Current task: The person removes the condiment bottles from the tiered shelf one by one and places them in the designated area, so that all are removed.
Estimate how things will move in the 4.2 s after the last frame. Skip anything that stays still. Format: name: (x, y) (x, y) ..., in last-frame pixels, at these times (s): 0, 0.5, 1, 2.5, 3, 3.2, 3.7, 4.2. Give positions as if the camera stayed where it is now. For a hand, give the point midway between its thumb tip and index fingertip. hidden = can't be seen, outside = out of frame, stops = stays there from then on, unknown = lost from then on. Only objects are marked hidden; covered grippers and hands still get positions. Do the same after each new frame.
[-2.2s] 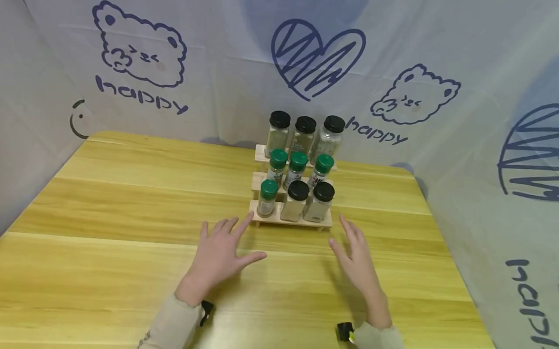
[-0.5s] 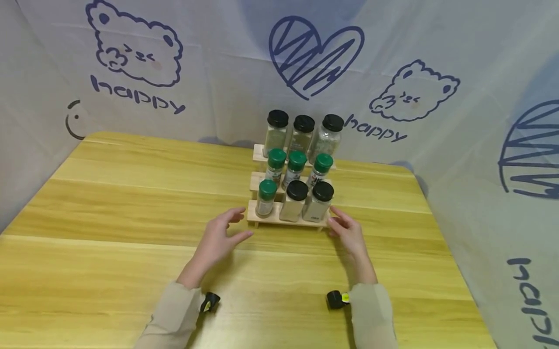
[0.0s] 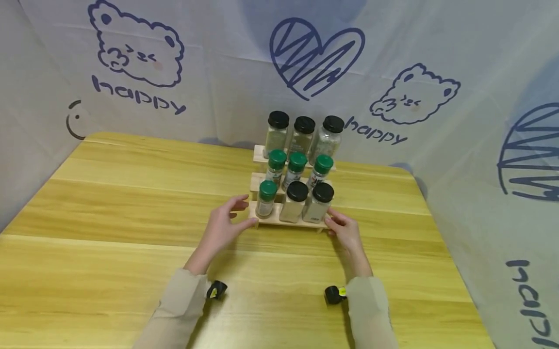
small spice bottle with green cap: (266, 199) (267, 199) (267, 199) (253, 198) (242, 193) (239, 192) (238, 189) (239, 184)
left hand: (253, 206) (261, 192) (266, 189) (254, 188) (244, 185) (241, 184) (239, 181) (241, 175)

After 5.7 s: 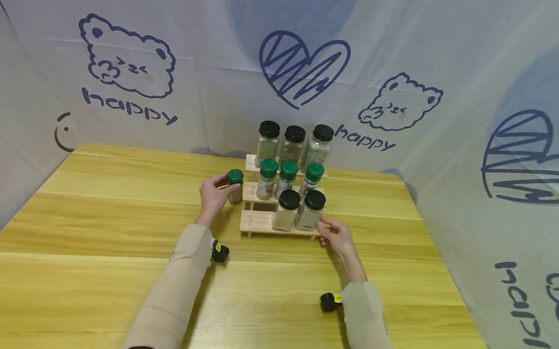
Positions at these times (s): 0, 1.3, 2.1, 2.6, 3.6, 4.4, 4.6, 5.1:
left hand: (236, 178) (232, 184) (247, 188) (259, 192) (282, 198) stops

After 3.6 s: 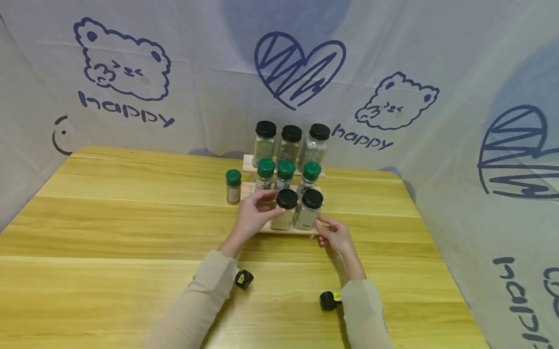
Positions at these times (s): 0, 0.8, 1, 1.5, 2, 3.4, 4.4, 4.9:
black-capped jar of beige powder: (285, 209) (285, 210) (285, 210) (283, 210) (278, 209) (251, 206) (228, 202) (219, 200)
left hand: (279, 199) (283, 200) (284, 200) (283, 200) (277, 200) (250, 194) (227, 192) (218, 189)

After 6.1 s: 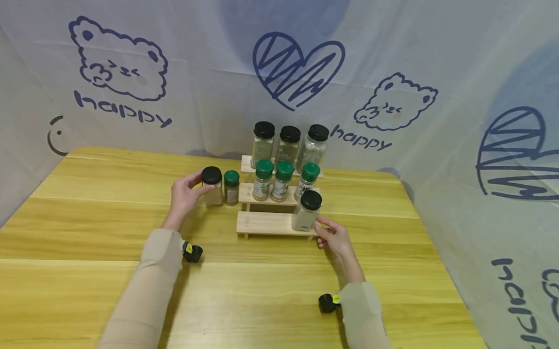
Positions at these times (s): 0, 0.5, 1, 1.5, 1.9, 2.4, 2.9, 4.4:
left hand: (212, 177) (213, 177) (213, 176) (214, 176) (210, 179) (204, 184) (207, 189) (247, 198)

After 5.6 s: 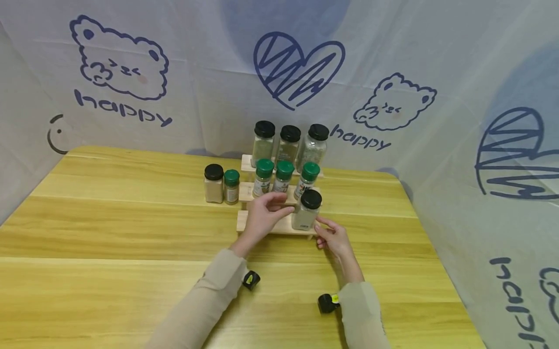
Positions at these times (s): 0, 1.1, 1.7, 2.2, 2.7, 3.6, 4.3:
black-capped jar of white powder: (307, 209) (307, 209) (307, 209) (307, 210) (306, 211) (295, 213) (280, 211)
left hand: (288, 201) (306, 198) (309, 199) (309, 199) (309, 201) (298, 204) (282, 201)

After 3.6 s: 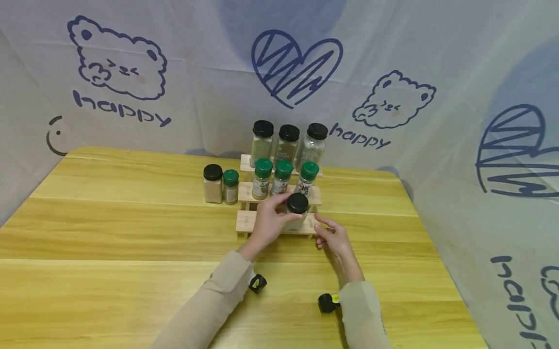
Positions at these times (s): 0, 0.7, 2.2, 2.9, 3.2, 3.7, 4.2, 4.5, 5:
black-capped jar of white powder: (294, 212) (279, 210) (239, 208) (215, 201) (206, 199) (195, 196) (189, 190) (189, 186) (192, 183)
left hand: (297, 203) (281, 200) (240, 195) (215, 190) (207, 189) (197, 188) (189, 182) (190, 178) (194, 174)

